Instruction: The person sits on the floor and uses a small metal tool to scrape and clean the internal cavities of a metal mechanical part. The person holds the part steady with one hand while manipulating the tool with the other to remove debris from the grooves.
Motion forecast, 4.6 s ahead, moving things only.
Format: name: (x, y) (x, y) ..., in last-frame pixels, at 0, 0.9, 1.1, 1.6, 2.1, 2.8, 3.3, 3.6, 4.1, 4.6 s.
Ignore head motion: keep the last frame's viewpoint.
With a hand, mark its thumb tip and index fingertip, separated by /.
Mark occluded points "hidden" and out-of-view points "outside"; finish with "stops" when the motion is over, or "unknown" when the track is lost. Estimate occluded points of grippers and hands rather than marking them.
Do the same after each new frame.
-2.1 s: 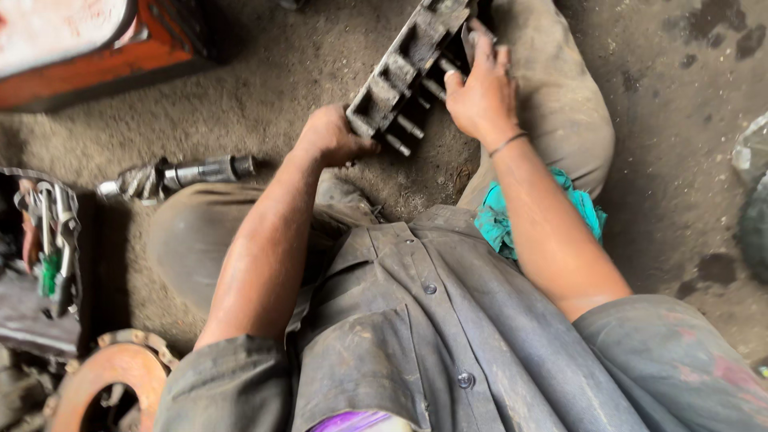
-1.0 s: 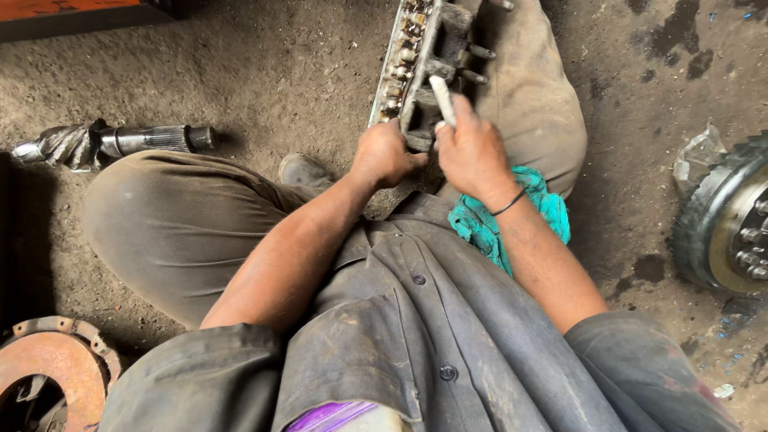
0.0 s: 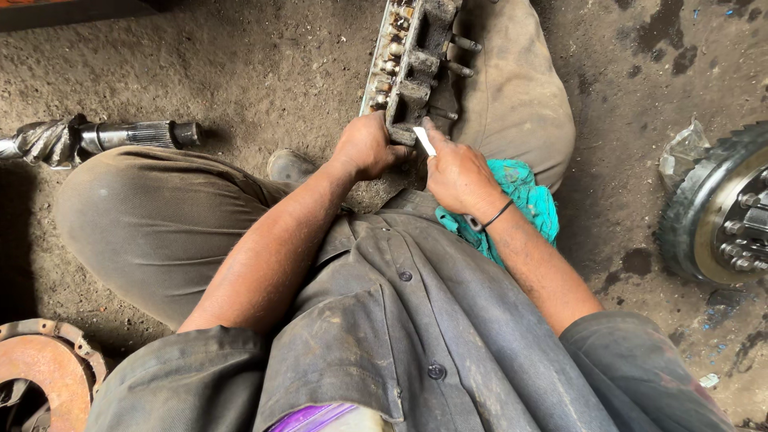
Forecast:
grimy metal engine part with studs: (415, 60) (415, 60) (414, 64) (415, 63) (413, 63) (401, 52) (393, 42) stops
flat metal scraper tool: (432, 151) (412, 153) (437, 150) (420, 149) (410, 151) (408, 122) (372, 106) (369, 102) (370, 88) (366, 79)
left hand: (409, 155)/(391, 132) (410, 149)/(392, 131) (409, 151)/(394, 130) (410, 150)/(393, 128) (409, 150)/(394, 125) (379, 147)/(365, 117) (346, 129)/(340, 114) (340, 126)/(336, 116) stops
right hand: (436, 159)/(430, 119) (406, 150)/(406, 113) (431, 142)/(430, 106) (419, 152)/(414, 118) (407, 153)/(406, 119) (414, 128)/(397, 92) (372, 109)/(346, 76) (370, 107)/(344, 74) (374, 100)/(352, 69) (381, 96)/(355, 67)

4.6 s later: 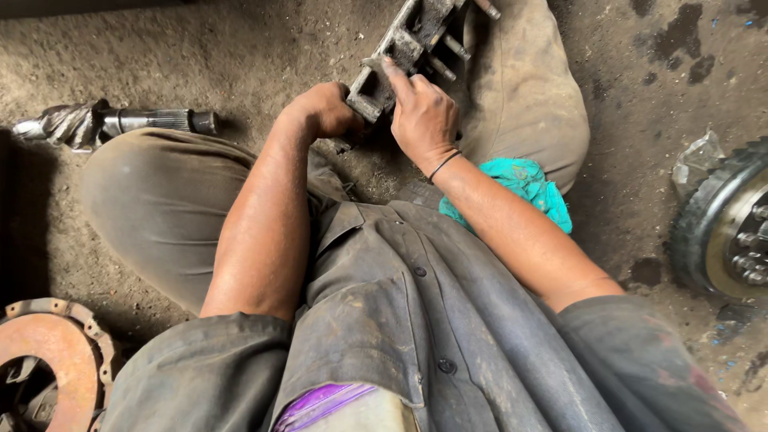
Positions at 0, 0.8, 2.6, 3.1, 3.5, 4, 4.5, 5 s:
grimy metal engine part with studs: (413, 48) (400, 52) (256, 44) (402, 15) (397, 28) (393, 24) (383, 26) (378, 21)
flat metal scraper tool: (389, 82) (385, 107) hidden hidden (364, 111) (370, 96) (355, 90) (360, 76)
left hand: (358, 130)/(350, 116) (351, 129)/(348, 113) (307, 146)/(303, 140) (327, 104)/(319, 89) (325, 93)/(319, 87) (324, 86)/(319, 74) (318, 74)/(309, 68) (310, 75)/(310, 70)
right hand: (402, 98)/(379, 69) (409, 127)/(387, 99) (393, 164)/(387, 155) (364, 111)/(352, 83) (374, 119)/(357, 82) (383, 110)/(366, 71) (362, 92)/(346, 58) (364, 78)/(353, 53)

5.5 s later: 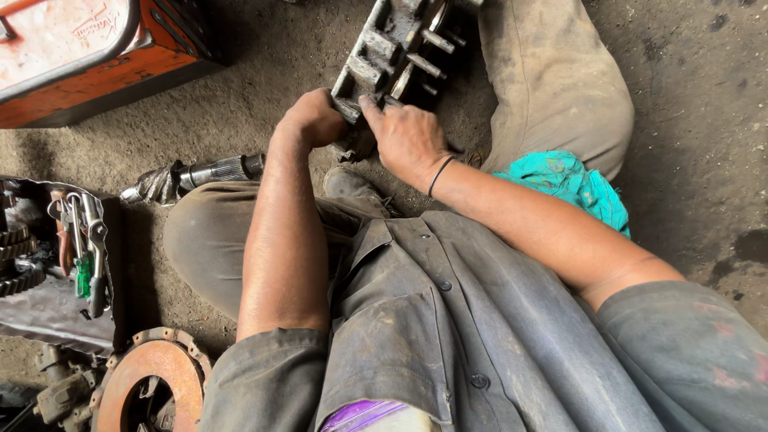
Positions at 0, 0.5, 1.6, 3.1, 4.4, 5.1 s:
right hand: (384, 117)/(367, 92) (365, 112)/(364, 98) (372, 116)/(371, 107) (393, 131)/(364, 110) (391, 123)/(370, 109) (382, 120)/(374, 113)

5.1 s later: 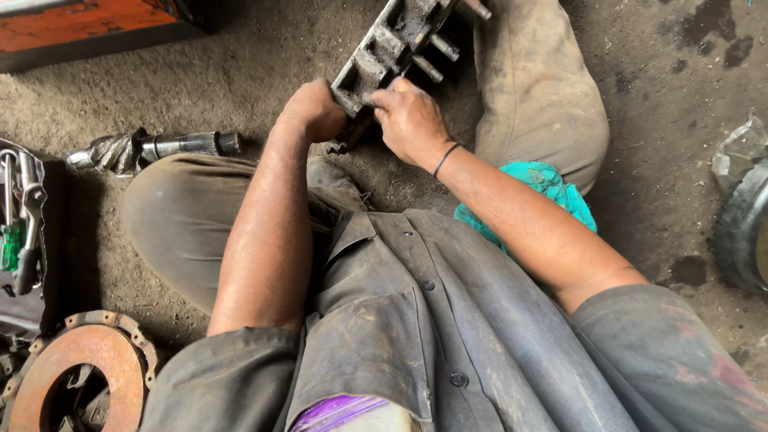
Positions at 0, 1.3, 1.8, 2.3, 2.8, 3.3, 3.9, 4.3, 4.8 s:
flat metal scraper tool: (391, 103) (404, 103) (401, 107) (394, 111) (406, 147) (390, 110) (393, 103) (390, 100) (391, 108)
right hand: (381, 112)/(372, 104) (384, 112)/(375, 105) (395, 106)/(400, 107) (396, 116)/(405, 123) (422, 166)/(415, 145) (402, 132)/(384, 97) (401, 124)/(386, 91) (404, 129)/(384, 95) (410, 128)/(389, 96)

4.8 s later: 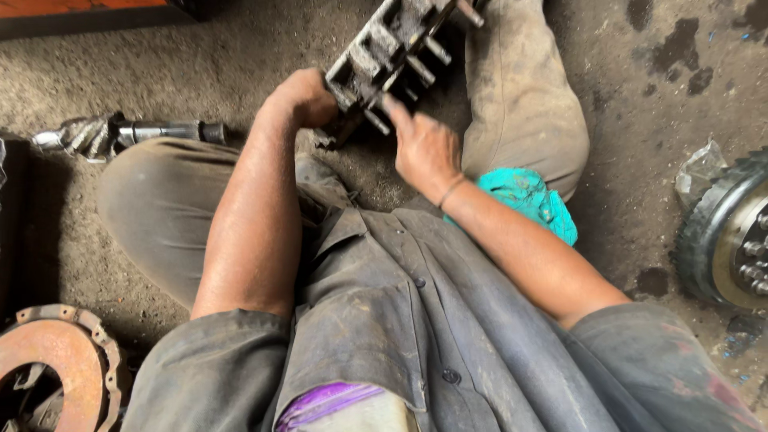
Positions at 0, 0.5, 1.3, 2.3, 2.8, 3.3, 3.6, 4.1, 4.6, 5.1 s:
flat metal scraper tool: (386, 109) (380, 114) (377, 115) (396, 110) (375, 106) (380, 105) (377, 105) (385, 114) (375, 112) (380, 125)
right hand: (403, 131)/(385, 98) (400, 134)/(384, 102) (387, 132)/(375, 101) (406, 131)/(390, 96) (391, 128)/(374, 94) (398, 135)/(386, 102) (391, 130)/(378, 98) (395, 141)/(385, 107) (386, 134)/(373, 104) (389, 153)/(373, 120)

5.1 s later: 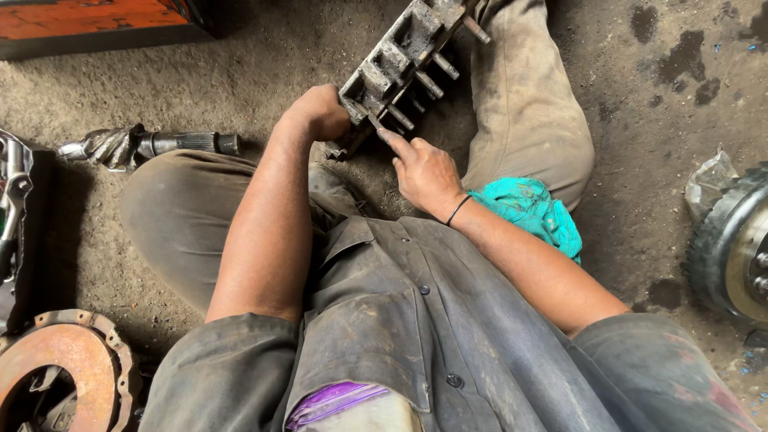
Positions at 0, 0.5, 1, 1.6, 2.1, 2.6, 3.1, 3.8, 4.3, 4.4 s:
flat metal scraper tool: (386, 134) (379, 127) (388, 130) (386, 128) (390, 120) (391, 132) (389, 129) (387, 124) (382, 117) (386, 125)
right hand: (395, 162)/(380, 130) (386, 149)/(375, 123) (393, 146)/(379, 121) (393, 143)/(380, 117) (397, 141)/(383, 112) (400, 144)/(387, 115) (400, 146)/(387, 119) (392, 138)/(378, 112) stops

